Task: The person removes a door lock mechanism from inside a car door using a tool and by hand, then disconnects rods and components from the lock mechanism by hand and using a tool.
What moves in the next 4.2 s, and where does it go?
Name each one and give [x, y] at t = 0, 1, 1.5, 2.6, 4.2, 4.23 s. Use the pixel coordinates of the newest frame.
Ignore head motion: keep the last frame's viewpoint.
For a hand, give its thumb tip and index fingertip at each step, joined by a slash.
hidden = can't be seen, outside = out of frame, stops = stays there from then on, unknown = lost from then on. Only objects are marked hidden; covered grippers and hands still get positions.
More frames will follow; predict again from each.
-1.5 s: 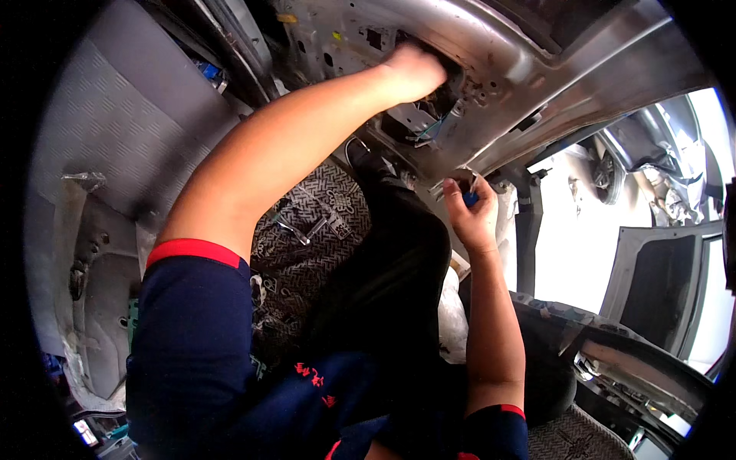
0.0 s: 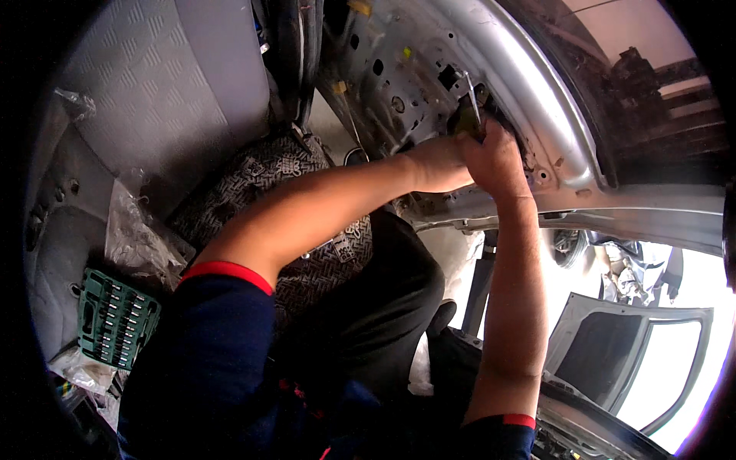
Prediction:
blue-handled metal pry tool: [478, 124] [486, 137] [471, 162] [488, 172] [478, 167] [482, 170]
brass-colored door lock mechanism: [467, 118] [478, 136] [479, 130] [489, 133] [477, 123] [482, 126]
left hand: [469, 182]/[477, 169] [412, 135]/[442, 147] [411, 136]/[438, 145] [411, 137]/[439, 140] [403, 139]/[429, 141] [407, 141]/[433, 143]
right hand: [466, 133]/[477, 119] [488, 148]/[494, 141] [452, 151]/[458, 160] [470, 159]/[474, 161] stops

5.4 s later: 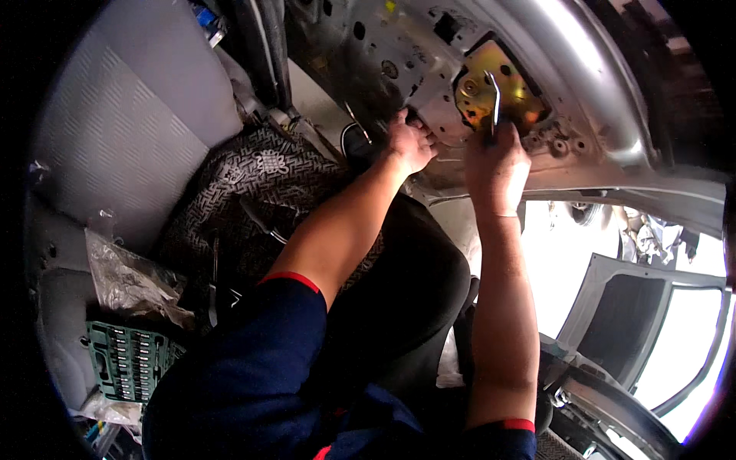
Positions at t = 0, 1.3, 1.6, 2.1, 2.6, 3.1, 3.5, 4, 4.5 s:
blue-handled metal pry tool: [495, 131] [502, 108] [503, 106] [494, 92] [498, 87] [475, 89] [471, 85] [478, 127] [502, 263]
brass-colored door lock mechanism: [497, 90] [500, 112] [499, 111] [489, 90] [487, 98] [497, 92] [485, 70] [493, 94] [496, 100]
left hand: [405, 106]/[437, 110] [410, 106]/[448, 110] [413, 104]/[455, 111] [415, 104]/[452, 108] [414, 105]/[454, 107] [414, 106]/[454, 116] [435, 86]/[437, 74] [476, 85]/[511, 68] [485, 104]/[498, 74]
right hand: [483, 132]/[491, 132] [503, 114]/[507, 82] [501, 111]/[504, 79] [488, 95]/[485, 63] [483, 97]/[487, 87] [480, 98]/[479, 69] [477, 100]/[478, 80] [478, 142]/[481, 112] [490, 255]/[491, 248]

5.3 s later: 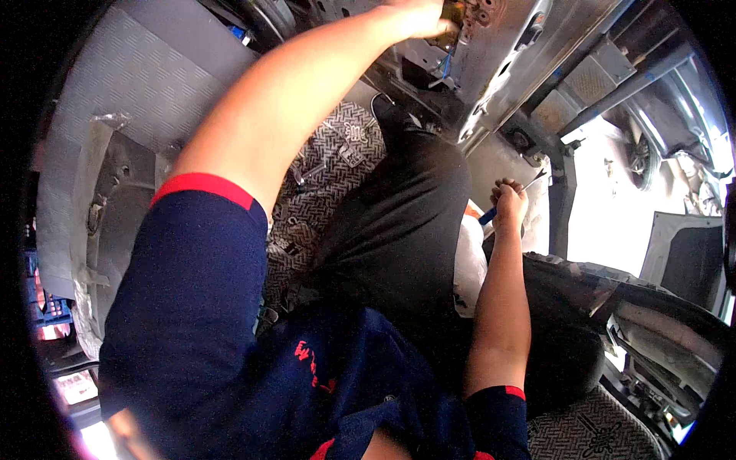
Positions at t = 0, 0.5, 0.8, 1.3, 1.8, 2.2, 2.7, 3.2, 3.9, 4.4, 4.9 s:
blue-handled metal pry tool: [506, 202] [511, 199] [511, 183] [466, 84] [453, 75] [450, 64] [451, 67] [489, 136] [518, 177] [481, 133] [437, 76]
left hand: [450, 31]/outside [432, 2]/outside outside [453, 6]/outside [434, 2]/outside [435, 27]/outside [459, 29]/[440, 46] [448, 38]/[441, 53] outside/[421, 9] outside/[420, 17] outside/[422, 14]
right hand: [501, 184]/[503, 179] [505, 181]/[507, 176] [505, 168]/[506, 161] [455, 71]/[448, 57] [441, 64]/[443, 47] [440, 52]/[442, 36] [436, 53]/[444, 39] [488, 120]/[486, 105] [522, 159]/[522, 151] [465, 112]/[458, 106] [421, 56]/[431, 45]

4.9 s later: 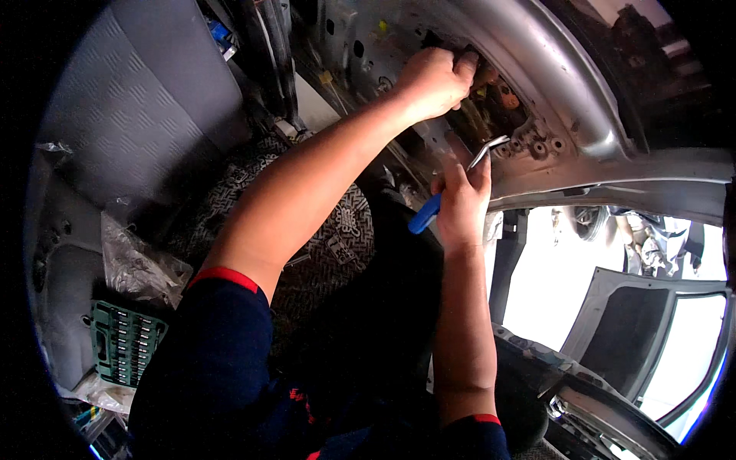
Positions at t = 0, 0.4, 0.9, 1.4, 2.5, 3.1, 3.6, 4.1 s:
blue-handled metal pry tool: [458, 179] [449, 172] [450, 167] [459, 182] [503, 209] [527, 167] [536, 172] [535, 153]
left hand: [475, 58]/[462, 92] [469, 64]/[466, 87] [484, 114]/[469, 125] [494, 123]/[465, 102] [497, 119]/[491, 101] [494, 114]/[500, 103] [493, 120]/[500, 117] [487, 120]/[496, 110]
right hand: [449, 153]/[460, 136] [484, 135]/[469, 129] [498, 133]/[473, 116] [494, 135]/[469, 122] [491, 179]/[512, 144] [519, 151]/[526, 124] [517, 144]/[516, 136] [512, 130]/[523, 123]

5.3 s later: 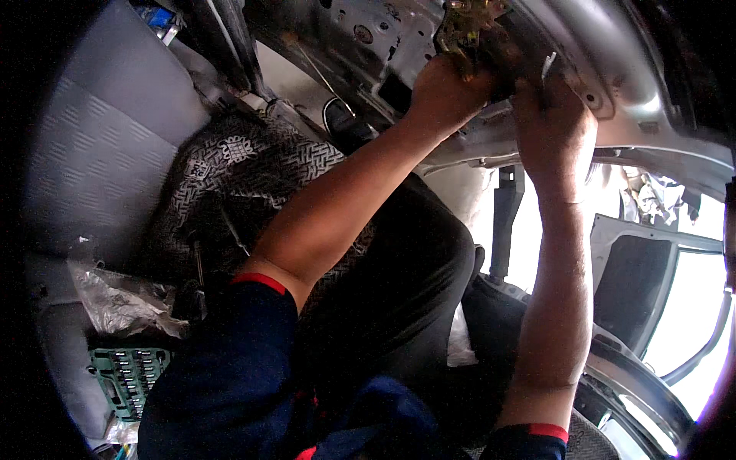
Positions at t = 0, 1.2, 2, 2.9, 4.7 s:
blue-handled metal pry tool: [543, 87] [519, 89] [534, 101] [555, 116] [511, 116]
left hand: [498, 75]/[486, 78] [491, 75]/[468, 85] [487, 76]/[475, 90] [493, 75]/[498, 87] [479, 93]/[480, 81]
right hand: [525, 79]/[534, 77] [518, 84]/[522, 88] [524, 96]/[535, 99] [536, 95]/[539, 97] [486, 90]/[502, 104]

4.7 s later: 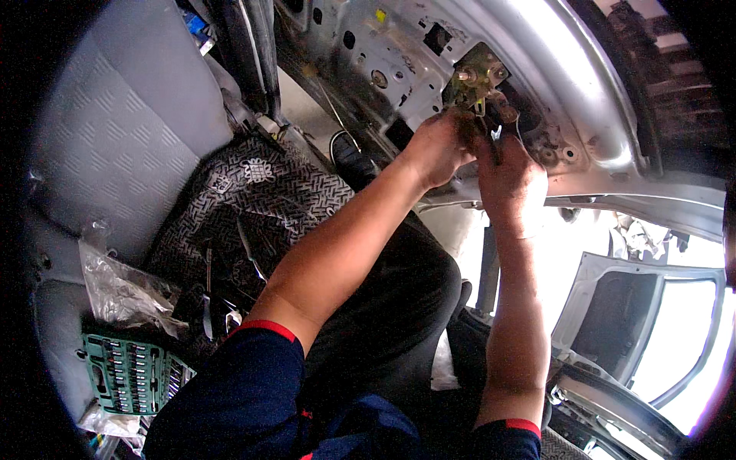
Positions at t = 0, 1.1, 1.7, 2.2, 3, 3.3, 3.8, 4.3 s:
blue-handled metal pry tool: [501, 163] [499, 196] [514, 204] [512, 201] [509, 200] [512, 198] [526, 166] [523, 154]
left hand: [476, 141]/[478, 129] [480, 119]/[485, 122] [500, 135]/[494, 119] [492, 132]/[490, 131] [488, 124]/[486, 137] [494, 131]/[491, 144] [493, 130]/[493, 144] [498, 146]/[481, 145]
right hand: [482, 140]/[495, 152] [484, 171]/[486, 167] [494, 171]/[498, 153] [493, 163]/[492, 157] [489, 167]/[491, 169] [500, 178]/[499, 175] [518, 143]/[528, 145] [505, 151]/[517, 155]

